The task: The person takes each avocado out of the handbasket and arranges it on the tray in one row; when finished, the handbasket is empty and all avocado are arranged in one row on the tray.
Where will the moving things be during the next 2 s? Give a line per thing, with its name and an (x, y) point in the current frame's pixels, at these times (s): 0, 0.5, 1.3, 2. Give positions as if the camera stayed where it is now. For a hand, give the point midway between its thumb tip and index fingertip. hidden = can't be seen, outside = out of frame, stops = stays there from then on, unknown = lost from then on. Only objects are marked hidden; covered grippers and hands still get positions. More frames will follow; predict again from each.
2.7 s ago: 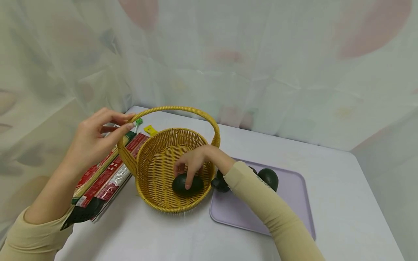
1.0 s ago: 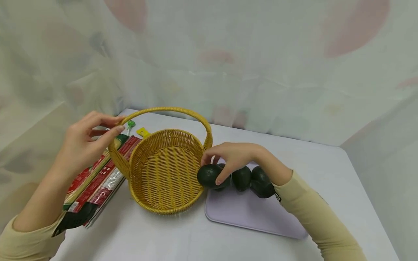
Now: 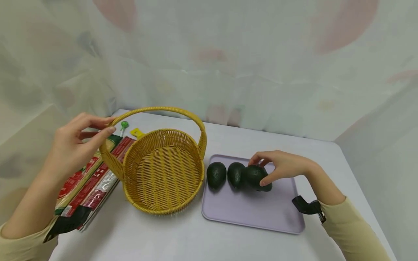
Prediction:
dark green avocado: (257, 178) (275, 183) (278, 182) (276, 180)
right hand: (251, 176) (270, 180) (278, 177) (276, 174)

